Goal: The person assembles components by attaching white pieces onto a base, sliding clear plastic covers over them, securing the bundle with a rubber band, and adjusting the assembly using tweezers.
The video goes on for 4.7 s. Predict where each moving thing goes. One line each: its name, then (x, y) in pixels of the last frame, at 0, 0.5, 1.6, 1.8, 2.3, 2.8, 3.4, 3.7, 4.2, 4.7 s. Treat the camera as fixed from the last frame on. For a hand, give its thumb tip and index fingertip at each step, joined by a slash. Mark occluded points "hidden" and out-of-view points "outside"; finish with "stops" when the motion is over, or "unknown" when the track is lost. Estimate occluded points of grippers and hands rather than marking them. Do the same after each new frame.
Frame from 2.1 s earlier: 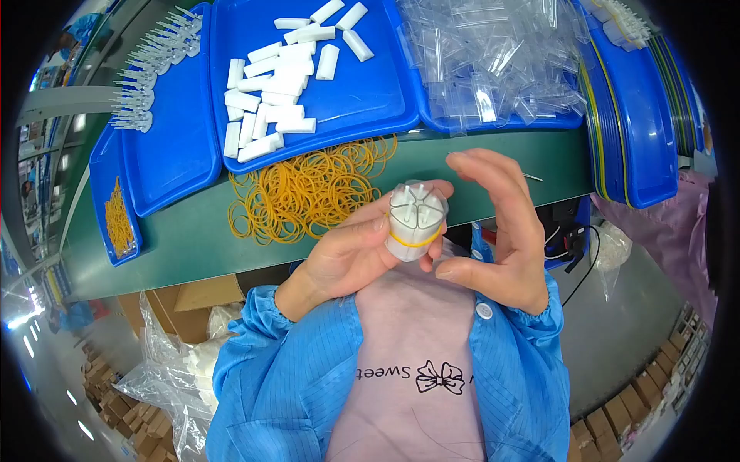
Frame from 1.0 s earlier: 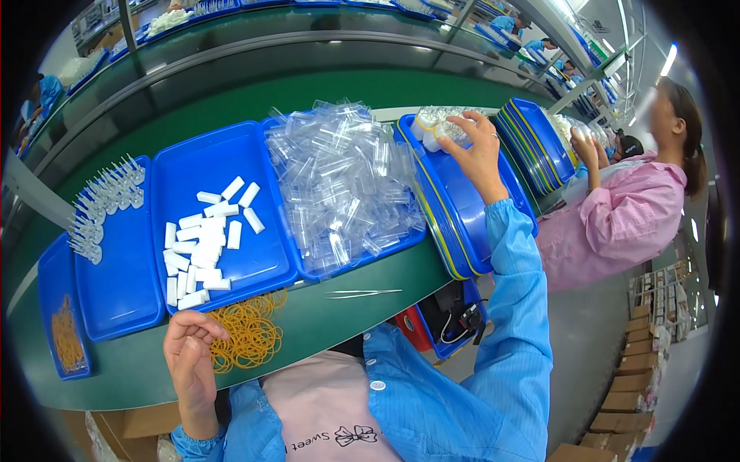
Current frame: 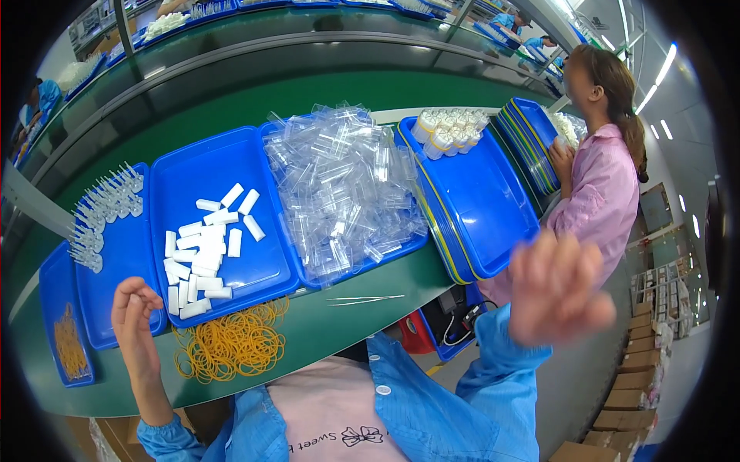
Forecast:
round base with white prongs: hidden hidden (138, 189) (129, 204) (134, 235) (137, 238) (177, 266) (187, 285) (256, 365) (308, 342)
white wedge piece: hidden hidden hidden hidden hidden hidden hidden (301, 305) (316, 278) hidden
left hand: (135, 294)/(141, 282) (123, 239)/(124, 224) (142, 203)/(135, 196) (133, 215)/(126, 210) (139, 250)/(132, 241) (140, 252)/(134, 245) (181, 283)/(174, 270) (189, 298)/(186, 279) (250, 385)/(250, 372) (302, 362)/(308, 348)
right hand: (609, 313)/(585, 279) outside (215, 236)/(220, 224) (246, 259)/(226, 218) (259, 261)/(231, 231) (251, 227)/(228, 219) (282, 326)/(258, 318) (281, 312)/(272, 286) (331, 263)/(299, 251) unknown

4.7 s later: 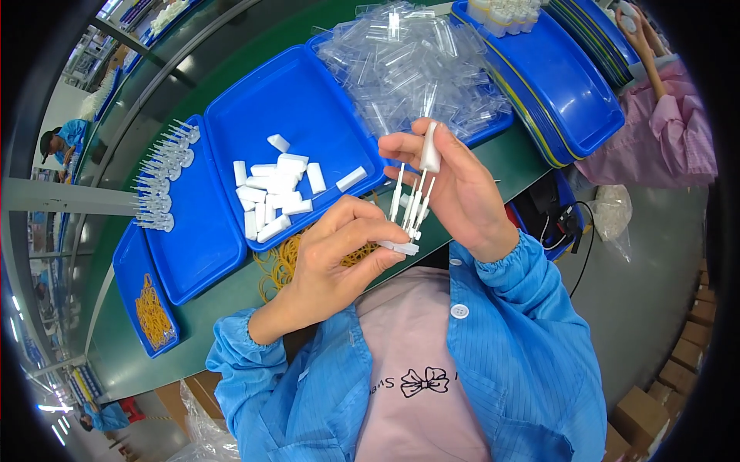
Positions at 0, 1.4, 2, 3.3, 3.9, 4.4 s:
round base with white prongs: (402, 229) (374, 251) (284, 215) (370, 237) (375, 242) (374, 251)
white wedge piece: hidden (386, 274) (289, 204) (386, 235) hidden hidden
white wedge piece: hidden hidden (412, 205) (410, 165) (391, 236) (390, 242)
left hand: (398, 256)/(403, 235) (373, 290)/(367, 280) (280, 229)/(269, 215) (358, 268)/(367, 252) (369, 271)/(375, 243) (369, 269)/(360, 243)

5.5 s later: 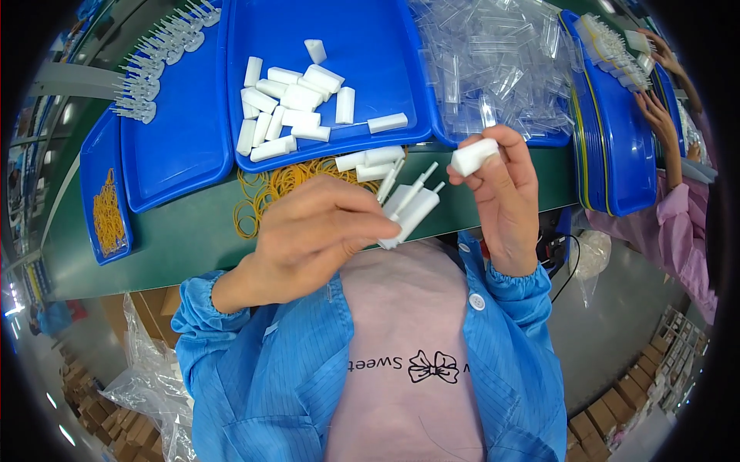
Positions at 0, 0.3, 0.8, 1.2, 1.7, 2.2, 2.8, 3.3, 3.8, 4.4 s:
round base with white prongs: (399, 217) (408, 222) (398, 229) (322, 172) (347, 189) (394, 220) (392, 231) (398, 215) (321, 161) (390, 237)
white wedge piece: (474, 156) (457, 163) (418, 221) (342, 159) (362, 178) (411, 215) hidden hidden hidden hidden
white wedge piece: (384, 154) (384, 154) (384, 154) (379, 157) (421, 151) (447, 161) (413, 220) (415, 208) hidden hidden
white wedge piece: (375, 171) (375, 171) (375, 171) (375, 171) (375, 171) (375, 171) (375, 171) (375, 171) (385, 175) (462, 172)
left hand: (372, 236)/(390, 224) (387, 246)/(403, 233) (381, 240)/(398, 216) (302, 189)/(303, 162) (320, 201)/(330, 182) (363, 250)/(385, 239) (368, 248)/(392, 221) (365, 233)/(372, 201) (295, 182)/(296, 161) (366, 269)/(381, 257)
right hand: (487, 158)/(480, 126) (479, 161)/(464, 130) (436, 204)/(437, 194) (390, 175)/(381, 145) (430, 159)/(428, 147) (470, 146)/(460, 104) (430, 197)/(428, 155) (432, 196)/(434, 143) (395, 183)/(395, 164) (492, 153)/(470, 163)

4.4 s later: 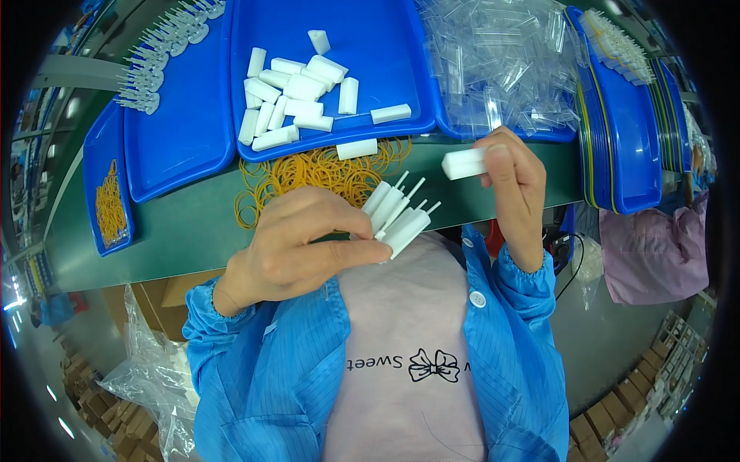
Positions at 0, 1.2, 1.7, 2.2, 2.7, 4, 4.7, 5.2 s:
round base with white prongs: (391, 228) (405, 241) (380, 210) (374, 243) (378, 208) (429, 194) (448, 196) (412, 170)
white wedge piece: (465, 163) (414, 234) hidden hidden hidden hidden hidden hidden
clear plastic cover: hidden hidden hidden (430, 174) (471, 163) (440, 138) (510, 124) (501, 125)
metal tweezers: (499, 172) (499, 172) (499, 172) (513, 176) (518, 162) stops
left hand: (366, 260)/(381, 248) (379, 252)/(386, 189) (346, 216)/(337, 145) (391, 273)/(396, 205) (384, 235)/(397, 160) (416, 213)/(420, 160) (432, 214)/(448, 159) (432, 210)/(421, 136)
right hand: (496, 143)/(473, 154) (424, 245)/(423, 229) (432, 196)/(431, 170) (444, 184)/(446, 159) (470, 179)/(470, 140) (455, 142)/(440, 105) (531, 138)/(508, 77) (541, 139)/(502, 62)

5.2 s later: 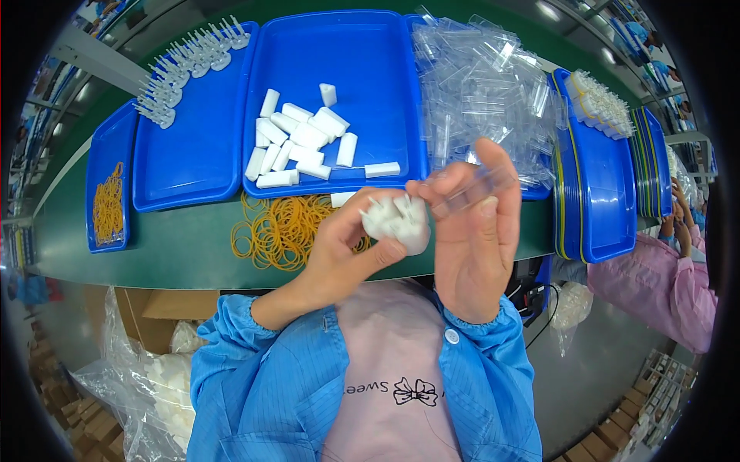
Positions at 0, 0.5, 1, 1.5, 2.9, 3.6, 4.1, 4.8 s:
round base with white prongs: (395, 223) (377, 234) (383, 232) (380, 223) (377, 226) (381, 231) (378, 229) (375, 234)
clear plastic cover: (471, 191) (474, 218) (439, 238) (429, 231) (465, 225) (442, 221) (423, 228) (417, 230)
left hand: (409, 258)/(406, 194) (332, 179)/(416, 194) (347, 185)/(411, 206) (346, 181)/(406, 200) (367, 225)/(382, 187) (397, 263)/(389, 198) (388, 257)/(381, 204) (384, 254)/(388, 213)
right hand: (501, 203)/(479, 136) (458, 216)/(470, 193) (392, 271)/(404, 191) (394, 253)/(407, 198) (477, 236)/(465, 210) (443, 230)/(471, 190) (422, 246)/(451, 212) (413, 243)/(436, 211)

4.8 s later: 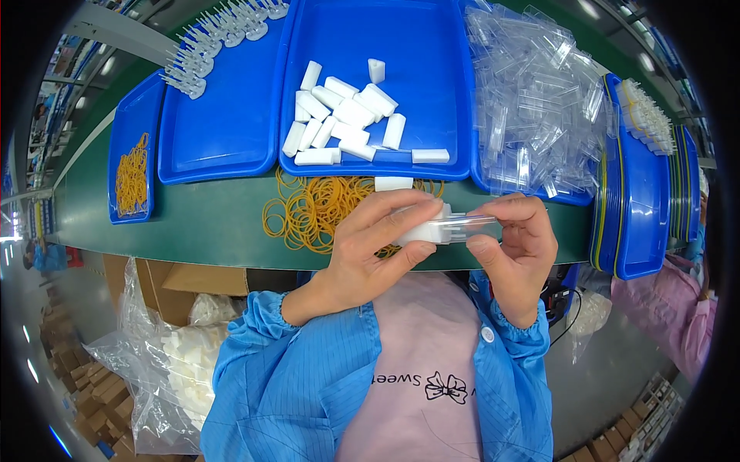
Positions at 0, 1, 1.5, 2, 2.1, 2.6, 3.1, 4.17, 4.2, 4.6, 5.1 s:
round base with white prongs: (421, 226) (432, 219) (444, 234) (435, 212) (427, 198) (416, 187) (431, 203) (433, 222) (433, 221) (430, 228) (435, 232)
clear plastic cover: (467, 228) (468, 230) (450, 243) (440, 224) (433, 209) (424, 199) (439, 217) (441, 237) (441, 237) hidden hidden
clear plastic cover: hidden hidden hidden hidden hidden (517, 170) (482, 177) (484, 204) (482, 202) (471, 215) (470, 223)
left hand: (428, 248)/(437, 205) (412, 237)/(407, 192) (427, 265)/(420, 219) (420, 245)/(411, 193) (410, 226)/(402, 171) (402, 215)/(389, 156) (416, 232)/(411, 165) (418, 255)/(429, 205) (418, 256)/(431, 206) (415, 261)/(426, 212) (415, 267)/(433, 211)
right hand: (462, 241)/(489, 209) (492, 233)/(500, 219) (470, 253)/(482, 238) (466, 230)/(471, 210) (484, 207)/(492, 178) (502, 154)/(517, 119) (496, 182)/(494, 162) (493, 207)/(488, 188) (492, 207)/(489, 189) (485, 221)/(485, 205) (483, 227)/(484, 211)

